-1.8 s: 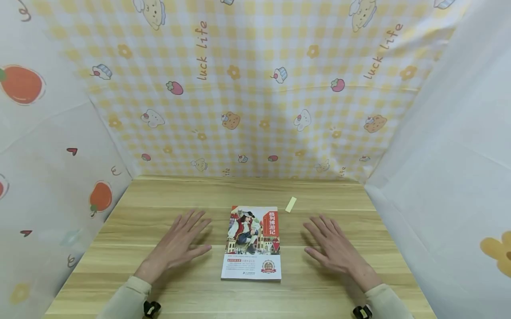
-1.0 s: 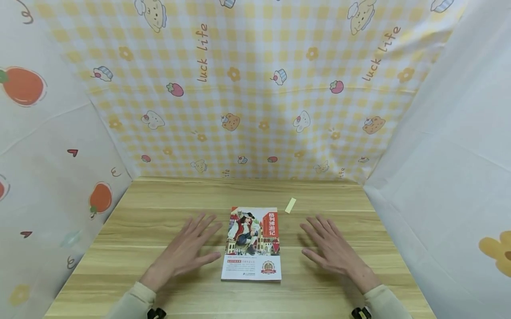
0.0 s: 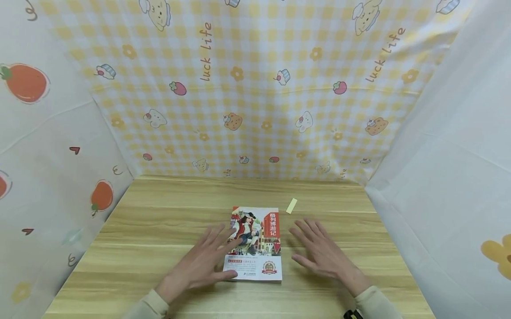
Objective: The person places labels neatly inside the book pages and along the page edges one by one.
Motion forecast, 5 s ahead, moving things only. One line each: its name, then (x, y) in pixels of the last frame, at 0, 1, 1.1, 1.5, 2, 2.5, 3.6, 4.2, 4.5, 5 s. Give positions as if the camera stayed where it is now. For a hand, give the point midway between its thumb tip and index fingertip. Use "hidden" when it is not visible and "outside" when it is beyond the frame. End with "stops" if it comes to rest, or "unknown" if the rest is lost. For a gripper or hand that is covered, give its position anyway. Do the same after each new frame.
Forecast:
left hand: (236, 258) (248, 270) (249, 271) (249, 272) (249, 271) (249, 270) (249, 270) (249, 272) (253, 271) (257, 271)
right hand: (289, 244) (271, 260) (270, 263) (265, 269) (266, 275) stops

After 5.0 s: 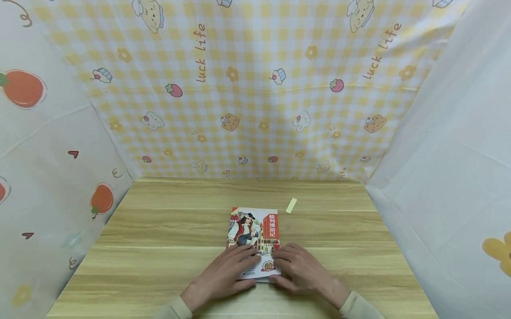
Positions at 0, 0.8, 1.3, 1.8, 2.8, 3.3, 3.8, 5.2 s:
illustrated paperback book: (253, 244) (252, 244) (252, 244) (252, 244) (253, 243) (252, 243) (251, 242) (240, 241)
left hand: (256, 272) (259, 268) (258, 264) (255, 262) (254, 251) (249, 250) (244, 247) (209, 241)
right hand: (268, 274) (266, 269) (267, 263) (269, 256) (270, 247) (268, 253) (266, 264) (266, 266)

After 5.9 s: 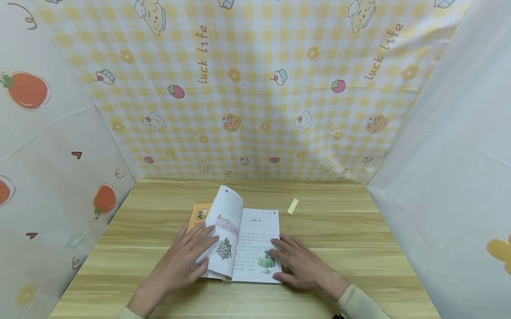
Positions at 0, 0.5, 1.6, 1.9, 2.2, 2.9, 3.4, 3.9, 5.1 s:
left hand: (209, 250) (211, 254) (228, 252) (234, 256) (237, 265) stops

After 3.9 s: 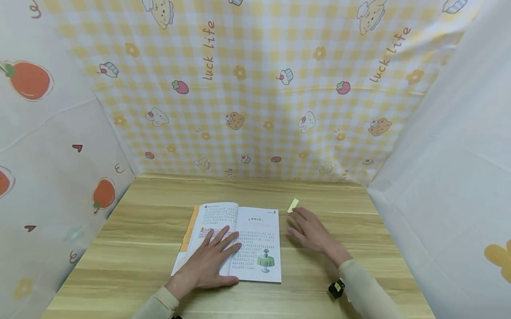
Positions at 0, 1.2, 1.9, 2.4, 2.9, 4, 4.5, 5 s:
right hand: (286, 223) (292, 203) (291, 199) (290, 202) (290, 202) (289, 203) (290, 206) (291, 210)

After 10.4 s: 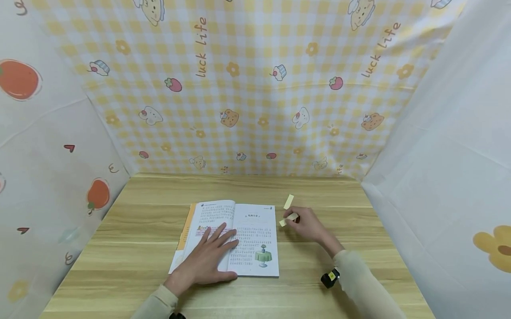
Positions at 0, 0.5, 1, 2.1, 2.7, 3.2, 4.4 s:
yellow sticky label: (288, 219) (284, 225) (281, 228) (278, 239) stops
right hand: (282, 221) (278, 228) (274, 232) (271, 243) stops

